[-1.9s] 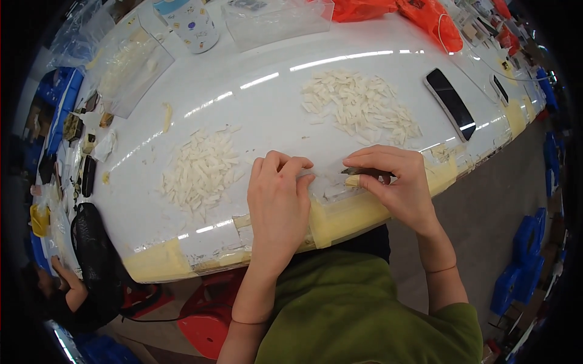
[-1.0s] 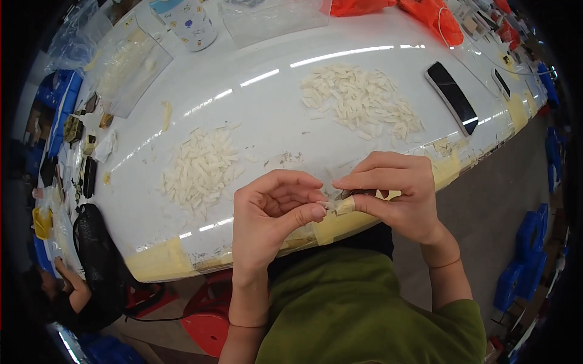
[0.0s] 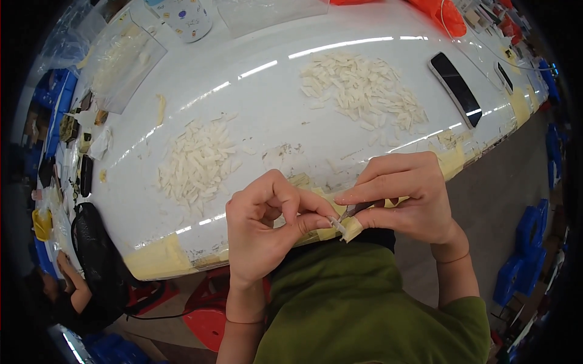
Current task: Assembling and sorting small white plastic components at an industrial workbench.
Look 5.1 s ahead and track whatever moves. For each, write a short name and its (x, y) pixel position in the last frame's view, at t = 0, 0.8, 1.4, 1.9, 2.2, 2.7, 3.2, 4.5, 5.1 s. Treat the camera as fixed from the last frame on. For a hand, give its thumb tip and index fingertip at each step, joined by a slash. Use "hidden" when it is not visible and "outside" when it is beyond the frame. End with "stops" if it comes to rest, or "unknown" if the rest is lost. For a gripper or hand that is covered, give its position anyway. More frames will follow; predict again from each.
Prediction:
metal craft knife: (362, 207) (356, 212) (359, 186) (389, 169) (380, 185) (364, 203) (362, 210) (365, 212) (372, 198)
small white plastic piece: hidden hidden hidden (347, 172) (350, 200) (345, 213) (346, 217) (332, 201) (340, 202)
left hand: (325, 223)/(285, 224) (323, 226)/(279, 227) (262, 173)/(268, 155) (332, 180)/(340, 167) (347, 200)/(345, 190) (339, 212)/(338, 201) (342, 214)/(337, 202) (322, 206)/(321, 196) (326, 211)/(330, 200)
right hand: (354, 220)/(344, 203) (355, 220)/(349, 206) (359, 190)/(340, 177) (379, 180)/(368, 161) (375, 193)/(364, 176) (361, 214)/(352, 192) (364, 214)/(360, 200) (361, 217)/(342, 203) (361, 210)/(341, 194)

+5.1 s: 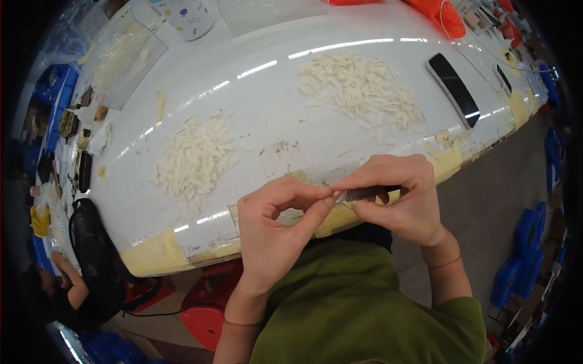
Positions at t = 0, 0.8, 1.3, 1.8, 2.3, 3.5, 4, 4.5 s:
metal craft knife: (370, 192) (375, 175) (381, 142) (390, 162) (359, 195) (350, 207) (348, 213) (348, 214)
small white plastic piece: hidden hidden hidden (327, 166) (338, 200) (338, 211) (336, 215) (337, 217)
left hand: (325, 205)/(328, 193) (312, 195)/(312, 183) (189, 171)/(189, 158) (319, 170)/(317, 155) (332, 200)/(330, 184) (332, 211)/(328, 195) (333, 217)/(328, 201) (333, 220)/(329, 204)
right hand: (360, 204)/(340, 188) (362, 185)/(346, 166) (369, 154)/(357, 135) (375, 172)/(365, 150) (363, 201)/(349, 181) (355, 209)/(349, 193) (355, 210)/(349, 197) (356, 212)/(348, 199)

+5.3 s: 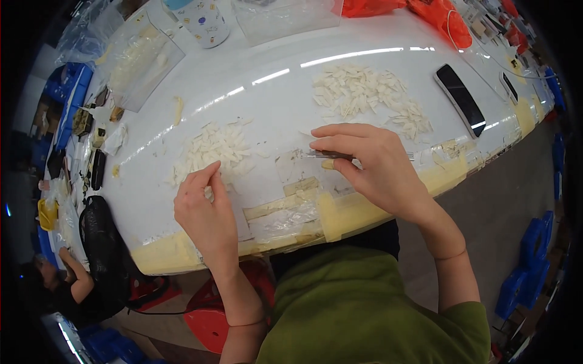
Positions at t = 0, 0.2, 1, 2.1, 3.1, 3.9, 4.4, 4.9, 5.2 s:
metal craft knife: (333, 155) (324, 172) (371, 193) (375, 210) (369, 211) (367, 217) (364, 213) (362, 215) (356, 210)
small white plastic piece: hidden hidden (337, 182) (355, 211) (357, 216) (354, 219) (351, 218) (344, 216) (340, 215)
left hand: (227, 177)/(226, 165) (233, 178)/(234, 160) (326, 186)/(327, 173) (345, 211)/(345, 192) (352, 217)/(351, 202) (350, 221)/(349, 206) (347, 220)/(345, 203) unknown
right hand: (344, 168)/(321, 149) (335, 168)/(310, 156) (369, 200)/(352, 180) (374, 215)/(362, 199) (374, 213)/(368, 198) (369, 216)/(367, 200) (367, 213)/(362, 199) (366, 214)/(361, 201) (361, 207)/(353, 193)

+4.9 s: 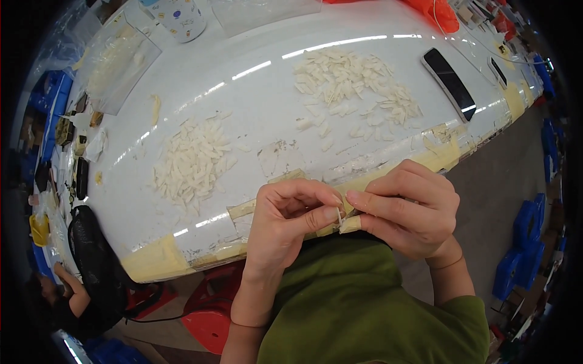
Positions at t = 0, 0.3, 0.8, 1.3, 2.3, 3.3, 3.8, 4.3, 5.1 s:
metal craft knife: (354, 213) (346, 207) (331, 158) (386, 156) (362, 193) (359, 206) (359, 203) (361, 202) (376, 160)
right hand: (359, 211)/(352, 196) (353, 203)/(343, 188) (335, 161)/(313, 152) (377, 169)/(362, 145) (363, 202)/(354, 178) (366, 209)/(356, 192) (364, 206)/(356, 188) (366, 205)/(358, 187) (375, 171)/(364, 150)

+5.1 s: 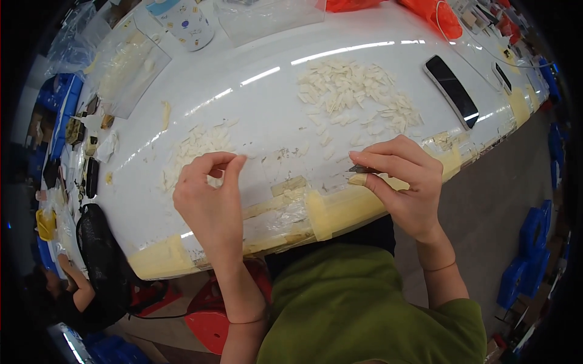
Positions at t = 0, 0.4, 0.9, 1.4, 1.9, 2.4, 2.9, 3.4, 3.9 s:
metal craft knife: (367, 169) (375, 170) (381, 175) (378, 182) (375, 190) (369, 197) (369, 205) (367, 201) (355, 172)
small white plastic piece: (303, 147) (320, 157) (350, 174) (363, 187) (356, 194) (357, 202) (358, 208) (358, 208) hidden
left hand: (241, 162)/(236, 162) (305, 155)/(301, 148) (347, 179)/(347, 162) (351, 200)/(352, 181) (349, 194)/(352, 178) (350, 205)/(352, 191) (351, 209)/(351, 197) (350, 208)/(351, 199) (218, 178)/(214, 169)
right hand: (367, 180)/(355, 160) (373, 180)/(362, 159) (376, 185)/(367, 160) unknown

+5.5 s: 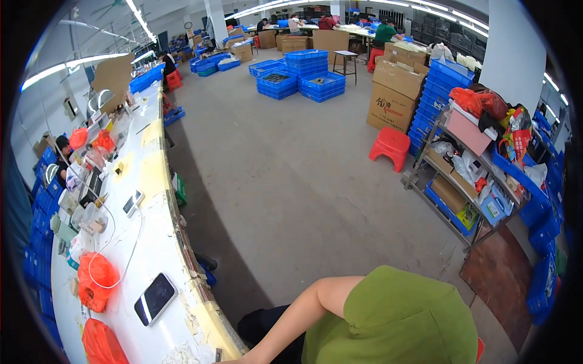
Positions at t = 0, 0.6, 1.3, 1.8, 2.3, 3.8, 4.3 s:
metal craft knife: hidden (231, 357) outside (276, 361) (319, 363) hidden (278, 310)

